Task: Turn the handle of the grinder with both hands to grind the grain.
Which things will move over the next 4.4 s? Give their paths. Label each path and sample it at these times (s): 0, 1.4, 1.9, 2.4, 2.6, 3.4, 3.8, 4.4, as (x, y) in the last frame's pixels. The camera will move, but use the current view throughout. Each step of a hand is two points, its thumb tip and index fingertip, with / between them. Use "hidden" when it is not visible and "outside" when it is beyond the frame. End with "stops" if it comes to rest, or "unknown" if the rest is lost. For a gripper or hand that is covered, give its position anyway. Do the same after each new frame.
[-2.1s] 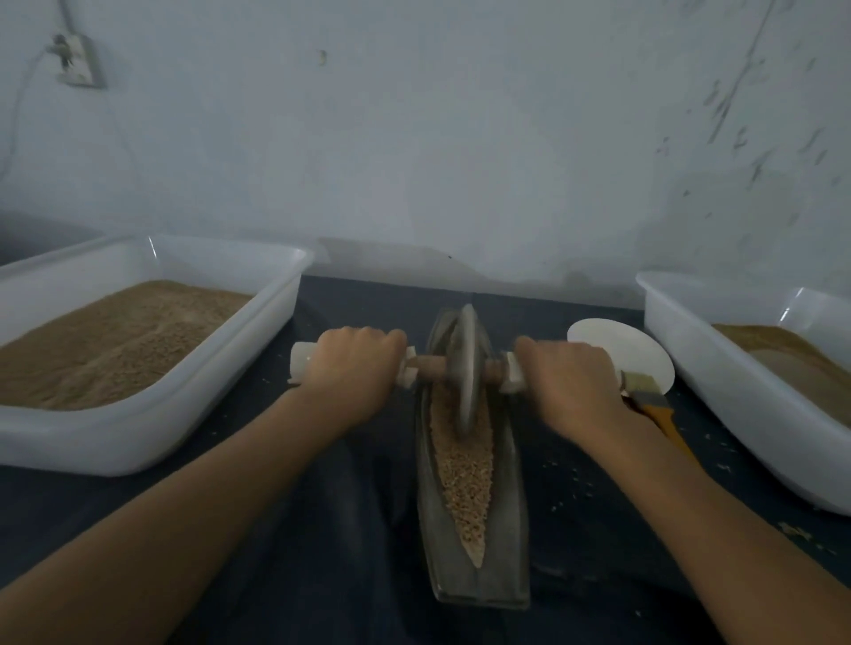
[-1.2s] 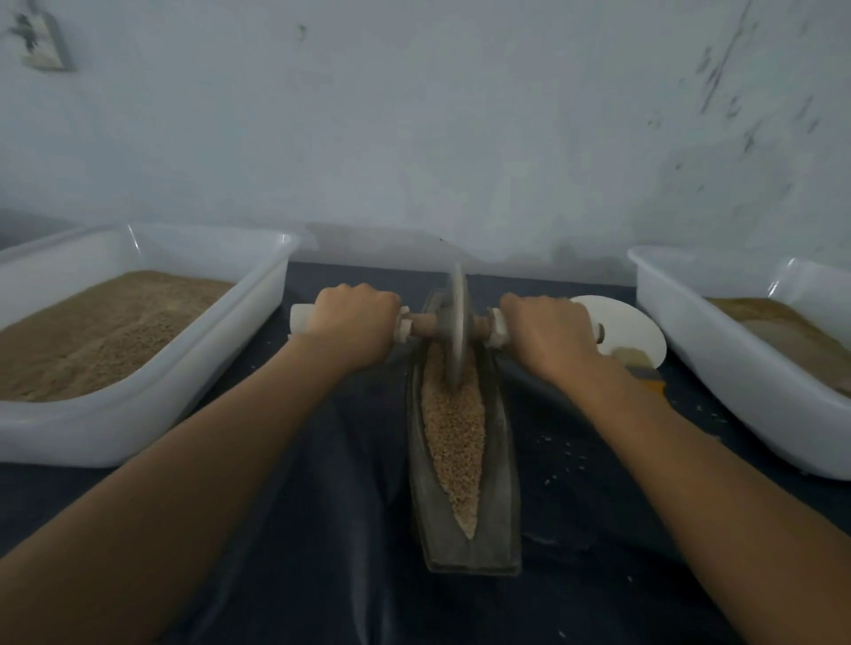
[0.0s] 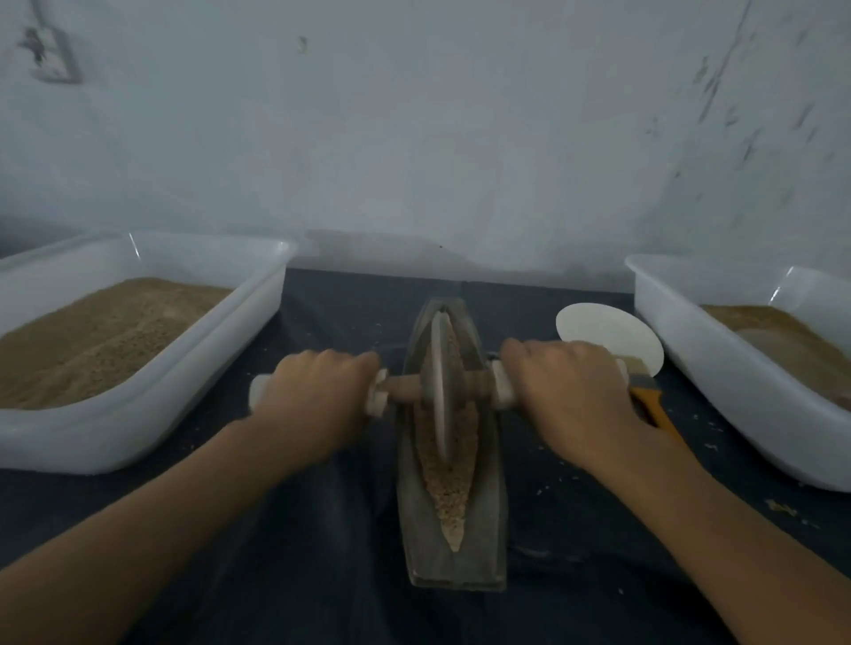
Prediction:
metal grinding wheel with wooden axle handles: (441, 387) (455, 364) (448, 385) (448, 353) (446, 339) (451, 346) (452, 407) (451, 339)
left hand: (371, 400)/(363, 383) (380, 359)/(378, 348) (372, 390)/(364, 374) (382, 354)/(374, 341) (383, 343)/(376, 329) (385, 344)/(379, 332) (370, 409)/(366, 390) (391, 337)/(380, 324)
right hand: (524, 390)/(516, 373) (509, 373)/(523, 361) (537, 402)/(534, 380) (509, 357)/(520, 343) (515, 344)/(516, 329) (506, 355)/(516, 339) (549, 436)/(541, 407) (506, 351)/(515, 335)

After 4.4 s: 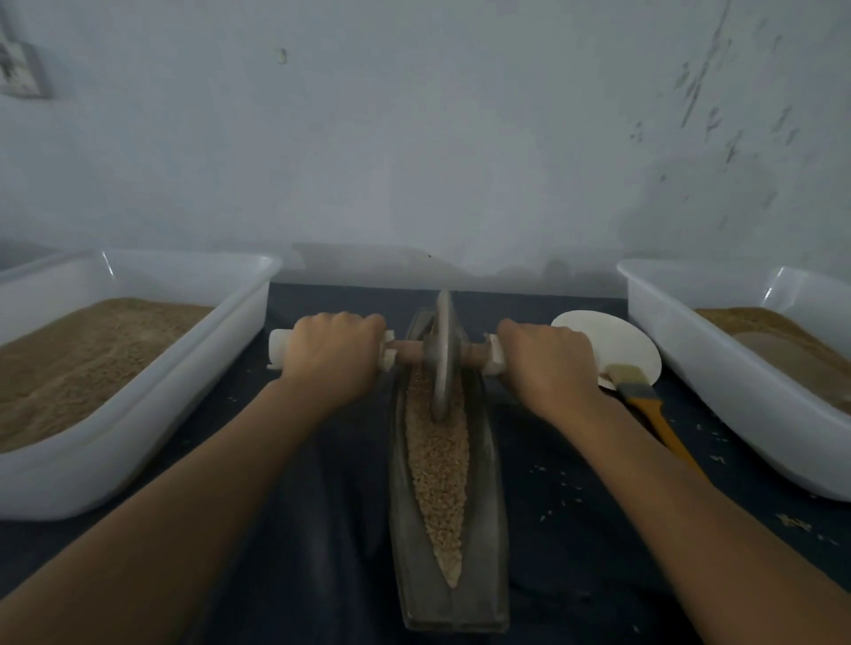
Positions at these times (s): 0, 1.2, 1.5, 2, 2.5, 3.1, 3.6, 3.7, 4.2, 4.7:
metal grinding wheel with wooden axle handles: (443, 354) (436, 390) (458, 433) (446, 363) (452, 409) (440, 416) (440, 369) (440, 354) (467, 453) (449, 358)
left hand: (380, 354)/(368, 341) (373, 400)/(360, 386) (365, 437)/(357, 416) (376, 366)/(370, 354) (369, 418)/(362, 397) (361, 440)/(351, 420) (377, 373)/(362, 361) (379, 356)/(364, 347) (355, 470)/(361, 428) (377, 355)/(371, 344)
right hand: (501, 364)/(510, 348) (514, 395)/(511, 373) (524, 450)/(549, 435) (501, 374)/(510, 355) (511, 423)/(527, 406) (542, 441)/(531, 411) (501, 370)/(511, 358) (497, 360)/(508, 348) (568, 524)/(566, 455) (497, 368)/(512, 355)

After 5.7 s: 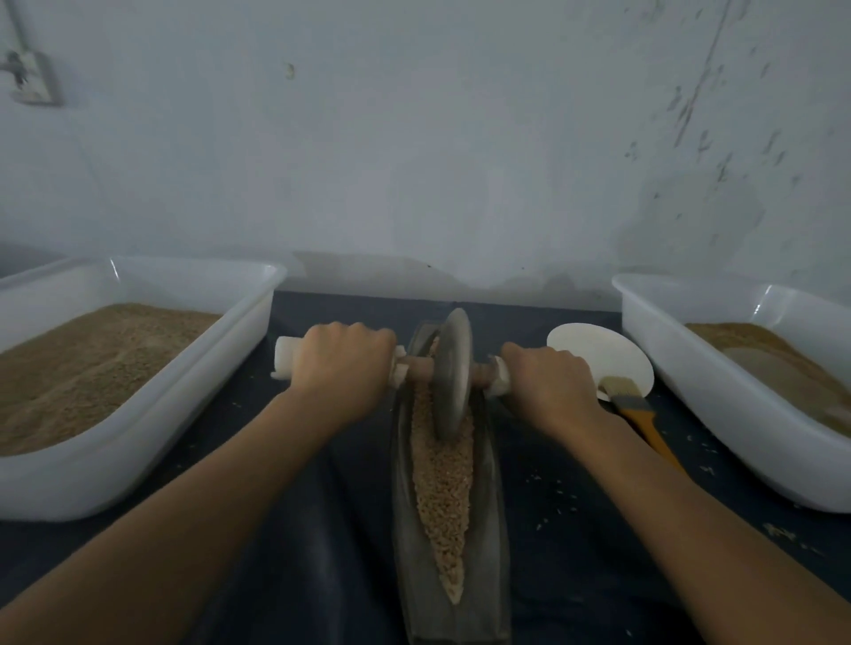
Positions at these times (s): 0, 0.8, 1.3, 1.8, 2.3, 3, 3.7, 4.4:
metal grinding wheel with wooden axle handles: (452, 374) (435, 375) (458, 470) (440, 367) (444, 465) (441, 412) (433, 369) (448, 401)
left hand: (380, 368)/(376, 355) (379, 377)/(366, 375) (328, 524)/(354, 469) (383, 370)/(377, 358) (369, 471)/(355, 455) (383, 415)/(376, 396) (383, 374)/(371, 365) (381, 399)/(377, 382)
right hand: (495, 377)/(509, 368) (509, 382)/(512, 364) (563, 548)/(555, 484) (498, 366)/(503, 350) (546, 501)/(539, 464) (511, 414)/(507, 394) (493, 361)/(492, 351) (506, 407)/(514, 395)

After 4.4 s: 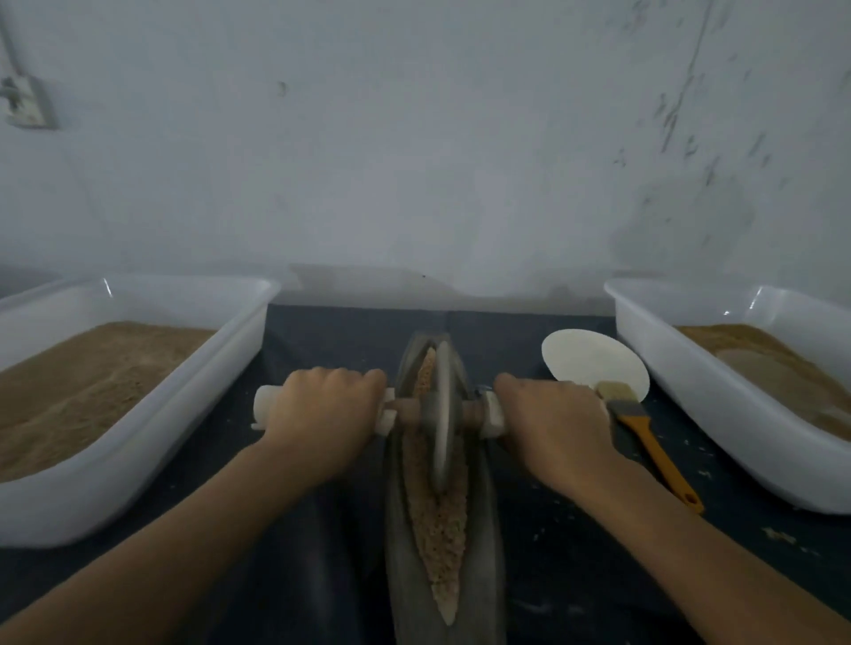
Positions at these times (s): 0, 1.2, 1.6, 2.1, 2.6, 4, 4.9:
metal grinding wheel with wooden axle handles: (441, 412) (432, 371) (437, 473) (431, 381) (456, 480) (432, 372) (426, 373)
left hand: (374, 413)/(370, 395) (382, 378)/(372, 363) (373, 493)/(355, 469) (368, 389)/(364, 375) (352, 490)/(345, 461) (365, 376)/(358, 362) (362, 379)/(353, 370)
right hand: (501, 417)/(508, 404) (484, 377)/(488, 356) (534, 475)/(527, 462) (499, 377)/(496, 360) (558, 558)/(550, 493) (510, 390)/(510, 368) (522, 382)/(513, 362)

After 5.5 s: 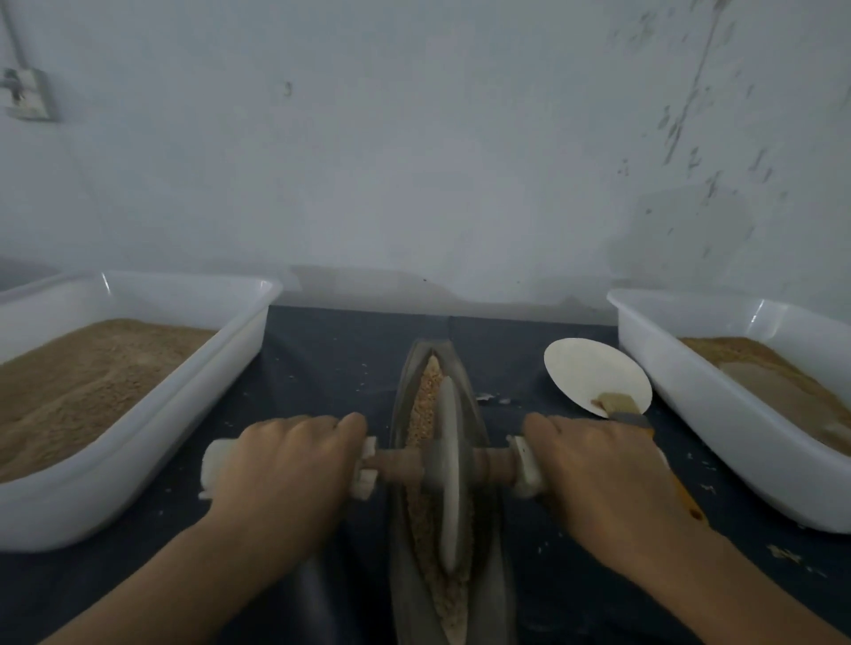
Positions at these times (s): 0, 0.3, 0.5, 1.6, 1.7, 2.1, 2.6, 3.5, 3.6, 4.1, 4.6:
metal grinding wheel with wooden axle handles: (449, 467) (444, 376) (445, 406) (434, 453) (451, 487) (442, 414) (444, 445) (452, 439) (448, 481) (438, 390) (445, 476)
left hand: (362, 465)/(354, 446) (375, 374)/(371, 361) (372, 410)/(368, 389) (367, 459)/(358, 447) (362, 493)/(357, 477) (374, 410)/(368, 397) (372, 442)/(364, 427) (371, 466)/(378, 429) (371, 537)/(370, 474) (375, 391)/(366, 375) (332, 548)/(344, 493)
right hand: (547, 507)/(542, 469) (499, 381)/(508, 365) (515, 427)/(517, 403) (518, 453)/(511, 428) (538, 525)/(539, 476) (511, 415)/(513, 403) (536, 483)/(533, 451) (521, 448)/(525, 426) (528, 490)/(531, 455) (504, 391)/(512, 376) (558, 542)/(549, 479)

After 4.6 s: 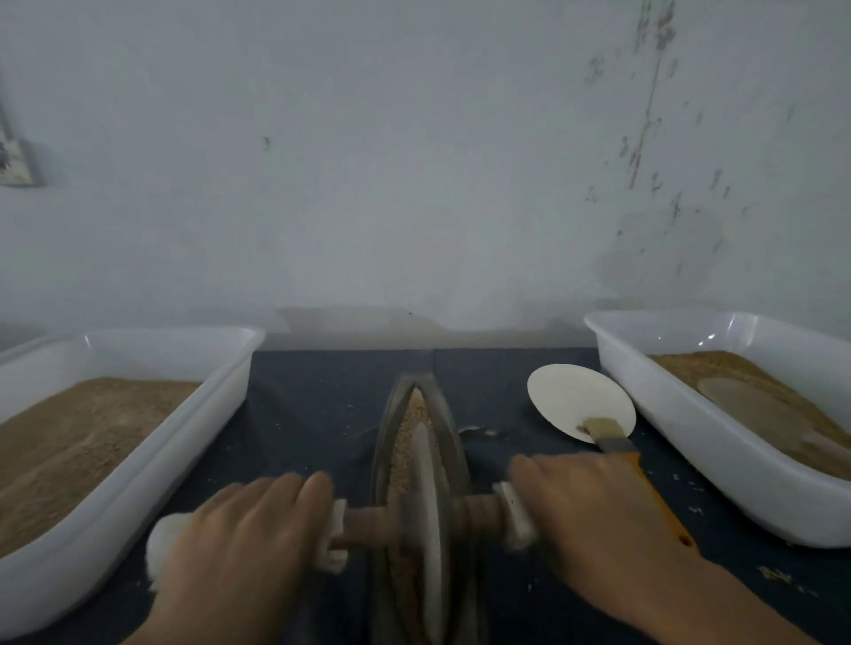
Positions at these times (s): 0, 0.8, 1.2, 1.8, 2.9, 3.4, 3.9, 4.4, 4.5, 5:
metal grinding wheel with wooden axle handles: (427, 523) (429, 433) (424, 538) (411, 459) (430, 510) (423, 438) (434, 513) (428, 422) (434, 415) (413, 530)
left hand: (315, 610)/(324, 550) (350, 438)/(350, 424) (343, 543)/(329, 521) (348, 482)/(333, 469) (346, 513)/(337, 502) (357, 440)/(349, 427) (332, 525)/(320, 507) (358, 428)/(349, 414) (369, 414)/(359, 399) (323, 576)/(305, 563)
right hand: (546, 582)/(530, 518) (515, 456)/(509, 436) (554, 592)/(539, 523) (511, 477)/(500, 454) (507, 516)/(500, 488) (489, 440)/(494, 427) (510, 522)/(514, 498) (481, 426)/(488, 413) (481, 422)/(491, 413) (557, 534)/(525, 500)

